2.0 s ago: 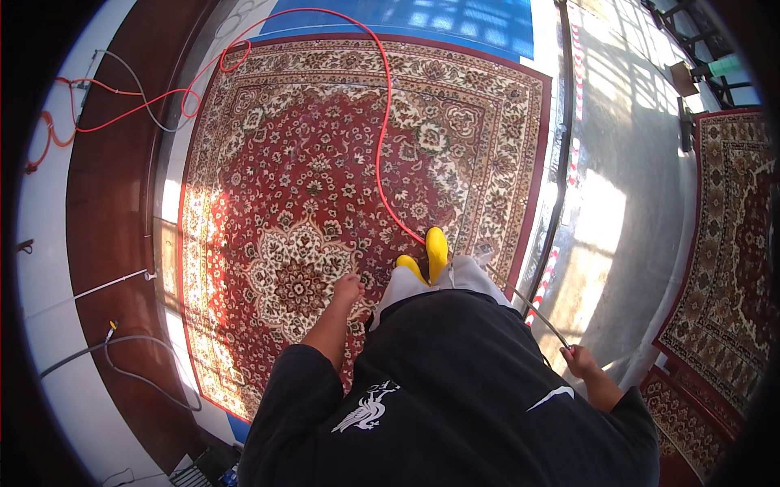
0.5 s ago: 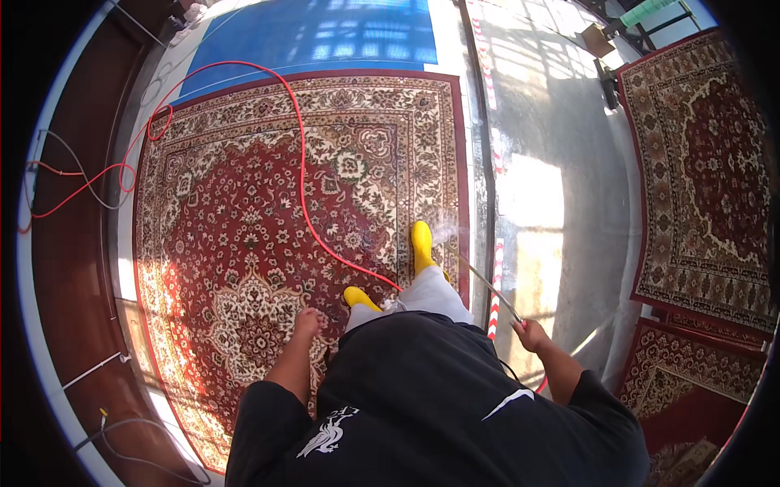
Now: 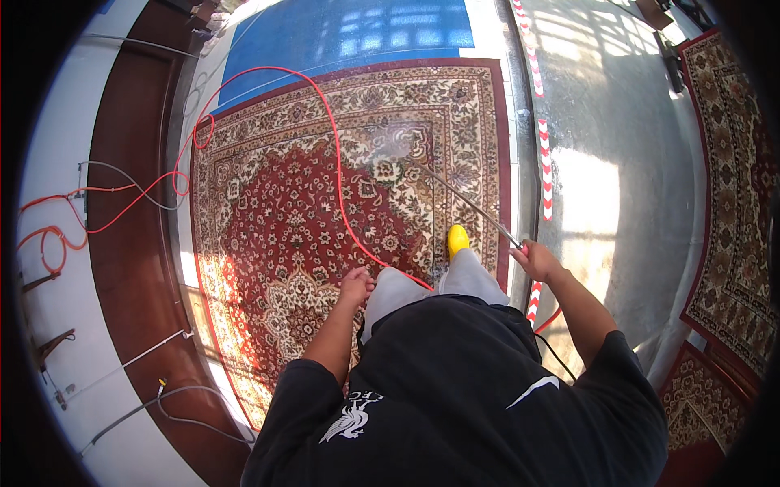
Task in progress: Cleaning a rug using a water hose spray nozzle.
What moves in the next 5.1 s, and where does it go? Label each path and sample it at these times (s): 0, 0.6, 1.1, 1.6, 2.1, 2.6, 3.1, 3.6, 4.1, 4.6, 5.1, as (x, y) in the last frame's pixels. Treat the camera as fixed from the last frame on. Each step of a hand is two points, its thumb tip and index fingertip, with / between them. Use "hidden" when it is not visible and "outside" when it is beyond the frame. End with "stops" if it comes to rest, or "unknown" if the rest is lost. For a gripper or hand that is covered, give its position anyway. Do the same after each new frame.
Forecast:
metal spray wand: (477, 209) (540, 190) (434, 105) (455, 53) (510, 13) (434, 15) (405, 23) (463, 65) (516, 110) (535, 92) (528, 0)
left hand: (365, 274)/(365, 271) (380, 243)/(381, 245) (347, 159)/(350, 160) (372, 217)/(377, 217) (403, 159)/(402, 164) (428, 184)/(427, 187) (449, 181)/(446, 184) (472, 155)/(471, 156) (502, 119)/(512, 111) (524, 132)/(525, 126) (564, 117)/(558, 120)
right hand: (513, 253)/(528, 259) (573, 223)/(589, 231) (493, 108)/(512, 106) (510, 38)/(522, 34) (549, 2)/(556, 0) outside outside (507, 34)/(510, 25) (550, 66)/(544, 51) (551, 45)/(538, 46) outside

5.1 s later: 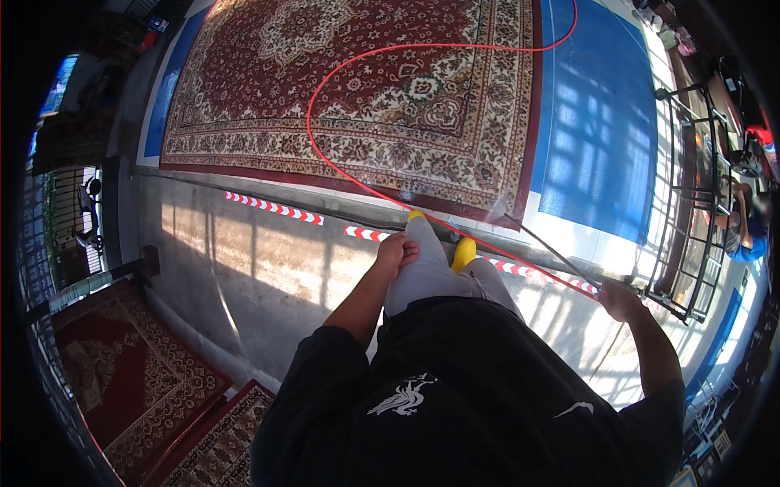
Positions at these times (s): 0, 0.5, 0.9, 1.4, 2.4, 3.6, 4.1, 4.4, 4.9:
metal spray wand: (558, 257) (410, 205) (403, 174) (635, 243) (646, 224) (613, 74) (622, 60) (625, 64) (604, 19)
red hose: (372, 52) (372, 52) (345, 74) (461, 68) (588, 89) stops
left hand: (407, 236)/(410, 233) (512, 271)/(511, 287) (520, 249)/(534, 254) (500, 227)/(498, 220) (579, 244)/(574, 240) (529, 127)/(525, 131) (562, 62)/(552, 65) (559, 53)/(551, 56) (543, 18)/(541, 21)
right hand: (596, 296)/(604, 291) (465, 237)/(479, 232) (458, 217)/(473, 222) (669, 301)/(672, 299) (668, 258)/(667, 264) (642, 108)/(643, 116) (651, 99)/(653, 107) (651, 97)/(654, 107) (633, 41)/(638, 51)

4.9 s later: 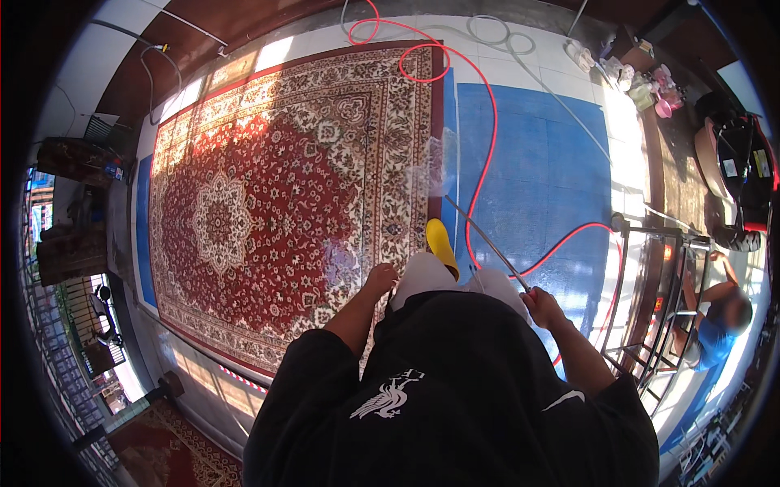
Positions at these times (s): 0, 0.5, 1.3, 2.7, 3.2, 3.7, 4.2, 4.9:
metal spray wand: (489, 243) (479, 139) (513, 73) (436, 69) (436, 62) (476, 39) (496, 129) (435, 153)
red hose: (470, 213) (470, 213) (470, 213) (476, 44) (499, 126) stops
left hand: (396, 271)/(397, 269) (373, 224)/(375, 224) (425, 134)/(421, 140) (438, 53)/(431, 46) (425, 127)/(424, 132) (442, 206)/(445, 221) (420, 243)/(415, 256) (353, 287)/(358, 291)
right hand: (523, 295)/(533, 301) (517, 186)/(525, 195) (567, 101)/(579, 106) (492, 38)/(501, 49) (506, 51)/(518, 56) (520, 67)/(528, 76) (548, 165)/(561, 176) (486, 217)/(495, 227)

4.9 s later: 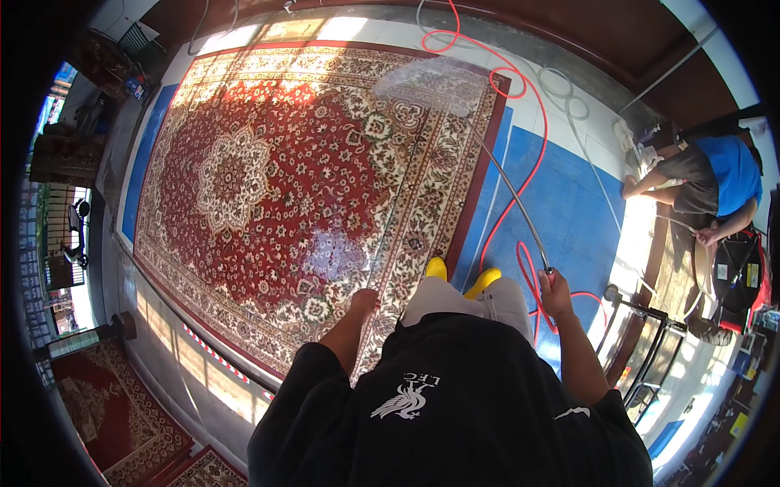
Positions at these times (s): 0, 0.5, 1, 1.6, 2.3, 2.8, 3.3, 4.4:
metal spray wand: (517, 201) (484, 341) (449, 392) (421, 401) (394, 439) (411, 464) (403, 469) (410, 420)
large red patterned rug: (286, 189) (286, 189) (286, 189) (286, 189) (286, 189) (286, 189) (286, 189) (299, 327)
left hand: (377, 291)/(380, 296) (381, 369)/(380, 368) (352, 381)/(351, 380) (315, 410)/(317, 411) (338, 439)/(337, 435) (341, 450)/(339, 446) (375, 439)/(373, 440) (361, 409)/(359, 407)
right hand: (541, 273)/(543, 283) (507, 401)/(516, 405) (462, 434)/(469, 438) (432, 448)/(440, 450) (407, 465)/(416, 466) outside outside outside

